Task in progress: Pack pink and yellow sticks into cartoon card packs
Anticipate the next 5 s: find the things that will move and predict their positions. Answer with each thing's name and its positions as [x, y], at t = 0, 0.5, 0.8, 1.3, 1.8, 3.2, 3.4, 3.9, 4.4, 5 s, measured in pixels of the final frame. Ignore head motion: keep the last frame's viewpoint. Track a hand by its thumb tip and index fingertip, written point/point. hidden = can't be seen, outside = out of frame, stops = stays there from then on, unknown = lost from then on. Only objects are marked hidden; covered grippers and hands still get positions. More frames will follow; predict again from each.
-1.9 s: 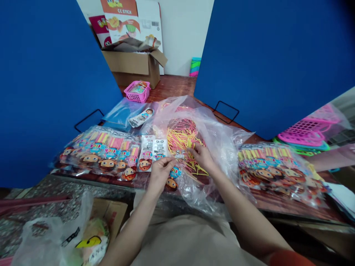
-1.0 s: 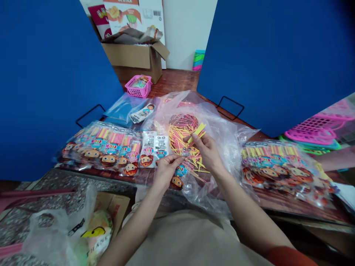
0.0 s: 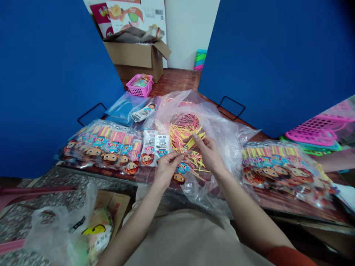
cartoon card pack: [181, 169] [182, 170] [182, 170] [182, 171] [182, 169] [104, 140] [107, 140] [110, 139] [105, 139] [103, 141]
bunch of yellow sticks: [195, 139] [191, 146] [187, 154] [186, 160] [185, 156] [109, 131] [110, 134] [114, 133] [109, 132] [110, 132]
left hand: [185, 156]/[184, 156] [185, 155]/[186, 157] [184, 155]/[185, 156] [184, 155]/[185, 156] [187, 161]/[187, 158] [111, 139]/[101, 130] [106, 137]/[98, 130] [111, 137]/[107, 133] [108, 135]/[107, 129] [155, 147]/[152, 139]
right hand: [193, 136]/[187, 140] [198, 135]/[190, 141] [192, 141]/[188, 145] [186, 151]/[186, 154] [186, 147]/[190, 152] [173, 153]/[173, 148] [171, 155]/[171, 154] [172, 155]/[172, 156] [161, 145]/[162, 138] [161, 131]/[162, 133]

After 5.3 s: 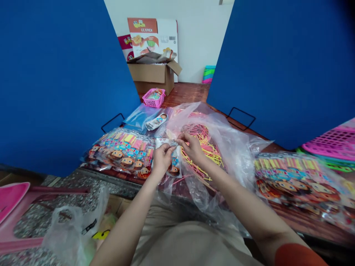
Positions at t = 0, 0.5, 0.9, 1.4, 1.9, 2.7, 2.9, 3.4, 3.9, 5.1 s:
cartoon card pack: hidden [159, 153] [159, 163] [175, 176] [178, 177] [181, 178] [183, 178] [189, 178] [192, 177] [184, 177]
bunch of pink and yellow sticks: hidden hidden hidden hidden hidden [206, 145] [206, 146] [206, 143] [200, 154] [187, 165]
left hand: [175, 147]/[173, 153] [162, 141]/[162, 142] [165, 147]/[163, 153] [180, 161]/[177, 168] [182, 162]/[179, 168] [186, 162]/[184, 166] [189, 163]/[187, 166] [196, 163]/[194, 165] [196, 162]/[194, 162] [187, 161]/[183, 163]
right hand: [176, 140]/[177, 142] [175, 143]/[178, 146] [206, 144]/[205, 146] [204, 149]/[200, 150] [203, 153]/[206, 156] [203, 148]/[202, 153] [205, 147]/[202, 153] [201, 146]/[194, 151] [205, 143]/[198, 147] [197, 151]/[197, 151]

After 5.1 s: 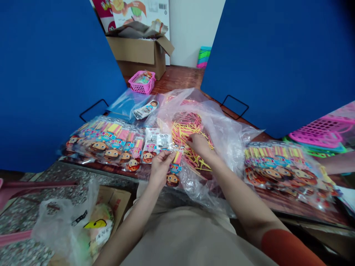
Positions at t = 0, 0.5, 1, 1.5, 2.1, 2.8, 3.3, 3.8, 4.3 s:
cartoon card pack: [175, 169] [176, 170] [180, 171] [181, 171] [182, 172] [184, 177] [171, 169] [186, 157] [328, 153]
bunch of pink and yellow sticks: [177, 157] [179, 159] [184, 160] [184, 161] [185, 162] [188, 167] [173, 159] [181, 150] [327, 140]
small bunch of pink sticks: hidden [195, 138] [195, 139] [193, 147] [189, 162] [191, 168] [177, 159] [187, 149] [341, 142]
left hand: [177, 153]/[174, 154] [179, 155]/[177, 158] [183, 156]/[183, 158] [185, 155]/[183, 158] [184, 155]/[186, 159] [189, 159]/[190, 161] [180, 161]/[176, 162] [188, 157]/[182, 152] [210, 167]/[201, 161]
right hand: [189, 142]/[189, 142] [192, 140]/[194, 143] [191, 142]/[197, 134] [193, 143]/[202, 128] [189, 149]/[189, 148] [189, 158]/[192, 163] [199, 146]/[198, 143] [180, 166]/[182, 158] [327, 151]/[343, 137]

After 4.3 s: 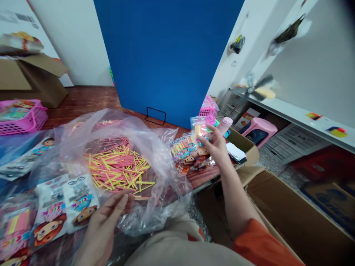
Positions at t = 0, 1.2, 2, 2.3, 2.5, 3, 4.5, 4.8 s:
cartoon card pack: [202, 137] [203, 149] hidden hidden hidden hidden hidden hidden
cartoon card pack: hidden [82, 202] [82, 202] [82, 202] [82, 202] [82, 202] [82, 202] [72, 213]
large clear plastic bag of sticks: [119, 166] [121, 169] [113, 166] [115, 159] [116, 159] [119, 161] [110, 173] [110, 173]
left hand: [130, 199]/[129, 192] [172, 186]/[173, 172] [143, 179]/[142, 180] [142, 180]/[140, 178] [147, 178]/[146, 176] [148, 187]/[151, 180] [65, 206]/[66, 208] [53, 204]/[59, 202]
right hand: [199, 137]/[204, 125] [196, 165]/[193, 154] [192, 172]/[187, 160] [185, 187]/[181, 181] [180, 187]/[179, 182] [180, 185]/[179, 182] [120, 177]/[122, 177] [111, 173]/[120, 176]

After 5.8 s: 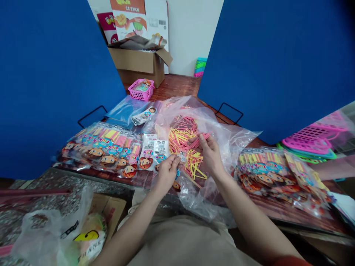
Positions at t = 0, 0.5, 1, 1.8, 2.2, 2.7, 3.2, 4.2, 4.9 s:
cartoon card pack: [176, 174] [181, 179] [183, 178] [168, 180] [168, 178] [174, 180] [177, 180] [178, 182] [177, 177]
bunch of pink sticks: [200, 140] [195, 146] [189, 157] [170, 169] [170, 168] [177, 169] [180, 170] [182, 171] [182, 165]
small bunch of yellow sticks: hidden hidden hidden [176, 137] [180, 133] [190, 141] [193, 145] [180, 168] [177, 163]
left hand: [180, 158]/[178, 166] [188, 162]/[186, 166] [183, 160]/[184, 167] [169, 164]/[167, 166] [169, 162]/[169, 164] [176, 163]/[176, 165] [180, 164]/[179, 167] [180, 164]/[181, 164] [185, 170]/[181, 171]
right hand: [201, 134]/[198, 138] [195, 140]/[191, 143] [195, 146]/[185, 148] [176, 140]/[178, 141] [176, 136]/[180, 137] [185, 145]/[193, 132] [189, 146]/[198, 133] [183, 161]/[184, 160] [182, 156]/[184, 156]

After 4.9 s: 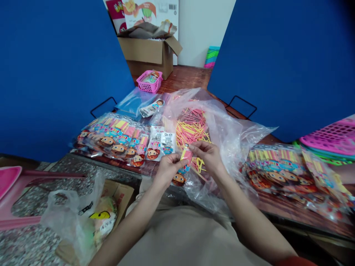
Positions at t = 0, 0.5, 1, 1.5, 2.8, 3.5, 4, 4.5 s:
cartoon card pack: [183, 168] [134, 143] [107, 133] hidden hidden hidden hidden hidden
cartoon card pack: [168, 144] [168, 144] [168, 144] [163, 150] [168, 164] [175, 165] [180, 168] [182, 168]
bunch of pink sticks: [189, 156] [139, 133] hidden hidden hidden hidden hidden hidden
small bunch of yellow sticks: [184, 154] [133, 132] hidden hidden hidden hidden hidden hidden
left hand: [191, 162]/[187, 162] [140, 138]/[134, 132] [112, 128]/[110, 120] [161, 148]/[163, 147] [174, 151]/[168, 154] [179, 151]/[177, 156] [186, 153]/[184, 156] [188, 155]/[186, 157]
right hand: [189, 147]/[190, 148] [185, 152]/[185, 150] [184, 149]/[183, 148] [165, 141]/[168, 135] [179, 130]/[181, 126] [190, 132]/[197, 140] [193, 129]/[188, 138] [202, 126]/[192, 136]

